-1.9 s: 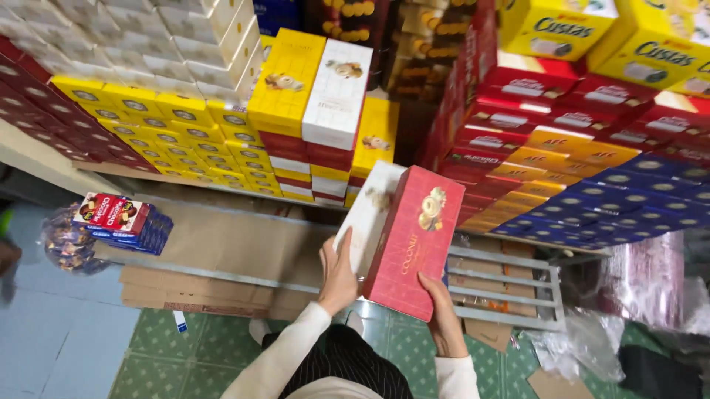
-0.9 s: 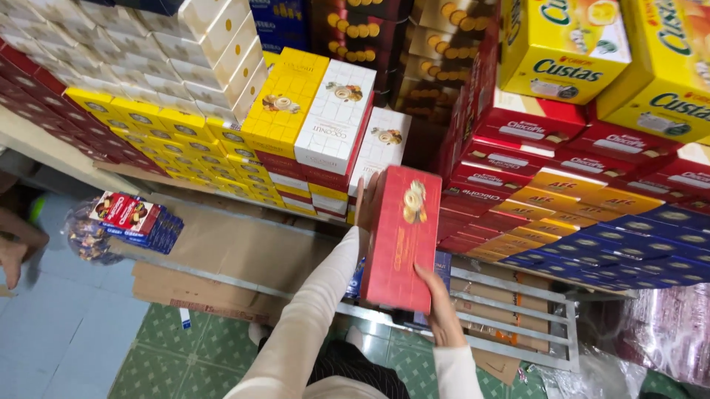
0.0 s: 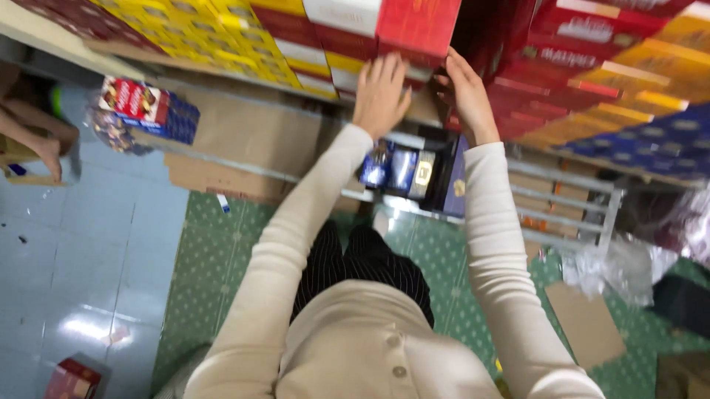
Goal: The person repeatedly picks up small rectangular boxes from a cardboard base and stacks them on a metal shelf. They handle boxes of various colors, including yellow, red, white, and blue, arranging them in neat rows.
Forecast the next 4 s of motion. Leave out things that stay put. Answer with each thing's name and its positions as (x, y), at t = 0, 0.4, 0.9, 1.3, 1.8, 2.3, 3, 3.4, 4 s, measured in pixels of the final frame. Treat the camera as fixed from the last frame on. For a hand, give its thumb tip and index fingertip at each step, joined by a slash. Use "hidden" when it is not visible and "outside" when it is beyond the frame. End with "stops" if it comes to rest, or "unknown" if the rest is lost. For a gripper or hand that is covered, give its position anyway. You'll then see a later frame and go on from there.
purple Coconut box: (457, 180) (457, 180) (478, 167) (481, 174) (430, 146) (424, 135) (441, 194) (438, 179) (439, 143)
left hand: (410, 89)/(406, 64) (413, 142)/(410, 124) (469, 195)/(450, 187) (458, 204)/(446, 191) (413, 176)/(404, 163) (402, 160)/(396, 155) (434, 118)/(438, 105) (431, 83)/(433, 80) (401, 143)/(401, 146)
right hand: (448, 58)/(447, 47) (483, 169)/(470, 171) (474, 182)/(480, 186) (474, 198)/(479, 202) (427, 181)/(442, 173) (416, 174)/(435, 164) (443, 230)/(451, 220) (455, 212)/(447, 207) (448, 181)/(430, 175)

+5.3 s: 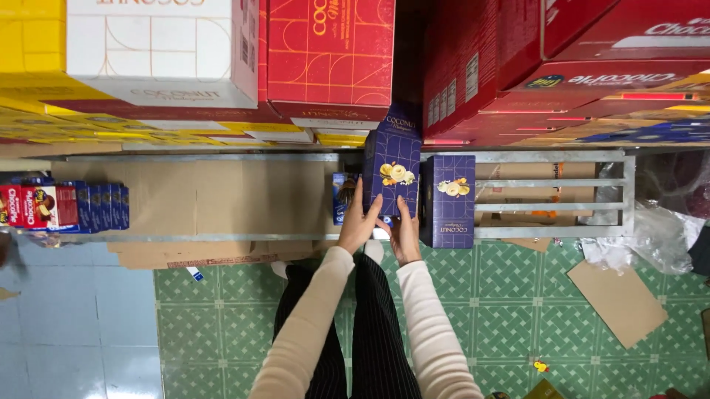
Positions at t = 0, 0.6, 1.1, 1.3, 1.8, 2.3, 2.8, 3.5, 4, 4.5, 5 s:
purple Coconut box: (394, 163) (394, 165) (394, 157) (392, 167) (392, 157) (400, 108) (400, 97) stops
purple Coconut box: (453, 201) (453, 201) (453, 201) (453, 201) (453, 201) (453, 201) (455, 193) (398, 236) (384, 194) (388, 167) (386, 172)
left hand: (384, 196)/(361, 177) (397, 140)/(384, 146) (396, 134)/(376, 140) (392, 156)/(365, 157) (377, 152)/(376, 162) (387, 143)/(392, 151) (447, 212)/(430, 208) (373, 276)/(369, 251) (359, 232)/(351, 209) (368, 208)/(360, 196) (372, 210)/(362, 205)
right hand: (398, 193)/(401, 191) (400, 198)/(402, 202) (398, 196)/(394, 202) (398, 214)/(394, 219) (394, 195)/(413, 188) (415, 162)/(420, 159) (460, 213)/(469, 220) (404, 289)/(421, 268) (384, 249)/(408, 229) (399, 213)/(417, 197) (400, 212)/(410, 202)

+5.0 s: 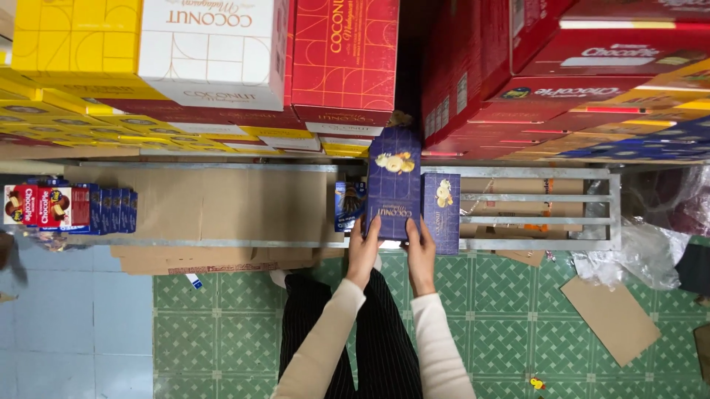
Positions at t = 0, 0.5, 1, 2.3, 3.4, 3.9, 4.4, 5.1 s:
purple Coconut box: (394, 181) (401, 139) (406, 103) (406, 103) hidden hidden hidden hidden
purple Coconut box: (443, 212) (443, 212) (443, 212) (404, 233) (399, 205) (403, 203) (398, 160) (411, 95)
left hand: (381, 215)/(370, 211) (394, 171)/(386, 166) (411, 205)/(400, 199) (393, 278)/(374, 254) (361, 247)/(364, 234) (379, 256)/(368, 236) (380, 206)/(368, 202) (392, 147)/(396, 140)
right hand: (406, 217)/(415, 209) (410, 181)/(419, 173) (435, 219)/(432, 209) (412, 279)/(427, 260) (391, 266)/(414, 246) (418, 258)/(428, 239) (422, 212)/(433, 204) (421, 154)/(417, 146)

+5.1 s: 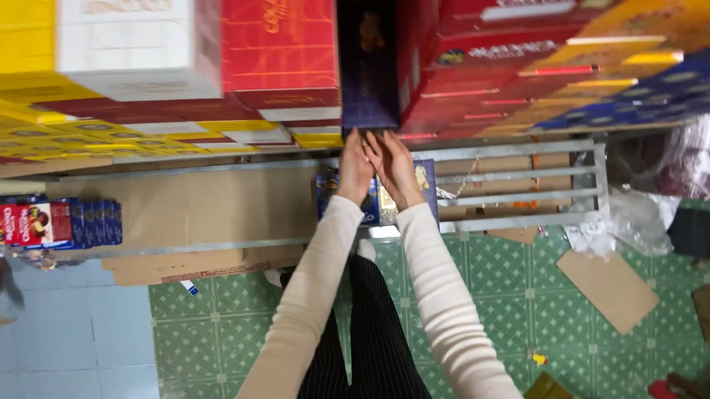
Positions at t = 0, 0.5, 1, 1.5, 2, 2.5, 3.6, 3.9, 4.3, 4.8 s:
purple Coconut box: (369, 75) (371, 94) (371, 94) (371, 94) (371, 94) (371, 94) hidden hidden hidden hidden
purple Coconut box: (425, 188) (422, 195) (429, 197) (415, 244) (360, 191) (363, 190) (370, 59) (374, 54) (368, 106) (368, 106)
left hand: (355, 130)/(360, 124) (397, 222)/(397, 224) (431, 220)/(413, 216) (400, 297)/(387, 268) (328, 245)/(323, 221) (333, 248)/(324, 220) (346, 139)/(355, 144) (354, 120)/(363, 118) (415, 221)/(408, 223) (415, 219)/(406, 219)
right hand: (385, 135)/(381, 127) (434, 215)/(442, 214) (433, 214)/(442, 211) (422, 297)/(437, 275) (347, 257)/(381, 229) (356, 255)/(384, 227) (397, 133)/(385, 125) (404, 134)/(391, 127) (437, 216)/(440, 213) (424, 211)/(434, 215)

